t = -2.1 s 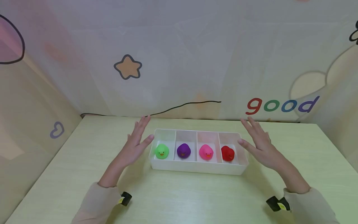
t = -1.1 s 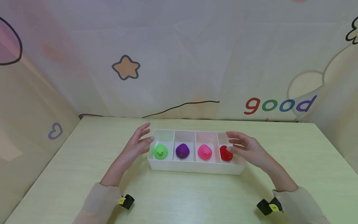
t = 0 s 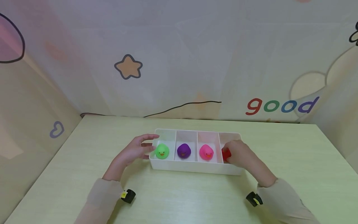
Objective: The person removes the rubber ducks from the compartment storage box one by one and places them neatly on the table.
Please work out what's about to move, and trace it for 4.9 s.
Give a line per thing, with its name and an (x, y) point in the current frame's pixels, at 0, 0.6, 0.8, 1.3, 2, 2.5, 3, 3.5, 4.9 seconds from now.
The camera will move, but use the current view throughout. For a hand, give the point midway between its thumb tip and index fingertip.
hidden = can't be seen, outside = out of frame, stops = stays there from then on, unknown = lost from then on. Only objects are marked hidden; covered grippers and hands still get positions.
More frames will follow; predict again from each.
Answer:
red rubber duck: (227, 154) (229, 148) (230, 144) (238, 132) (248, 124) (245, 128) (243, 131) stops
right hand: (222, 154) (225, 147) (228, 142) (238, 129) (246, 121) (243, 123) (242, 127) (242, 127) (241, 123)

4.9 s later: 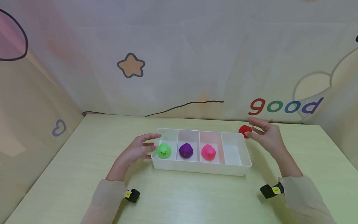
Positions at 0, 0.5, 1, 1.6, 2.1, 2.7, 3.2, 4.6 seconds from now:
pink rubber duck: (209, 152) (209, 152) (209, 152) (209, 152) (208, 153) (206, 154) (210, 145) (248, 127)
right hand: (244, 123) (229, 132) (214, 142) (207, 147) (206, 152) (207, 153) (209, 145) (247, 124)

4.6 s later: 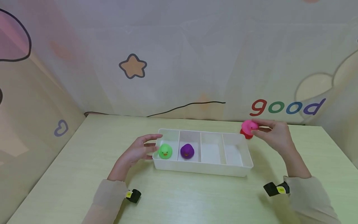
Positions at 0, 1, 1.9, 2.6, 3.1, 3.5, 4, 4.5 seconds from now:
pink rubber duck: (249, 128) (263, 130) (261, 133) stops
right hand: (249, 125) (261, 126) (259, 129) (260, 128) (257, 124) (248, 126) (230, 131) (210, 137)

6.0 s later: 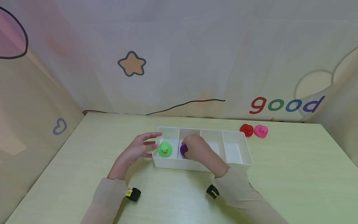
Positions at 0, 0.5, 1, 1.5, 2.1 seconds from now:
purple rubber duck: (184, 150) (184, 148) (190, 140) (203, 133) (229, 128)
right hand: (188, 150) (186, 148) (191, 139) (205, 132) (229, 127)

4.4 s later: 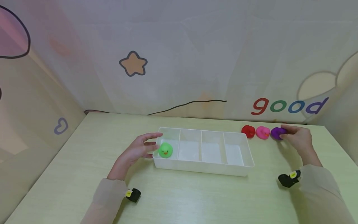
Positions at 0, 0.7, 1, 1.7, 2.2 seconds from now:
right hand: (276, 129) (276, 130) (277, 126) (270, 123) (257, 125)

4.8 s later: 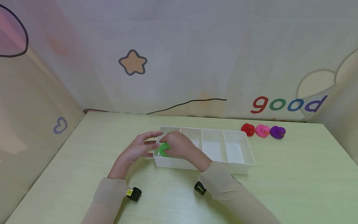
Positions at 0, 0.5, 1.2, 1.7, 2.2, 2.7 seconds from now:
green rubber duck: (164, 149) (163, 150) (171, 140) (189, 133) (216, 128) (241, 126)
right hand: (166, 145) (169, 148) (173, 138) (191, 134) (217, 128) (240, 125)

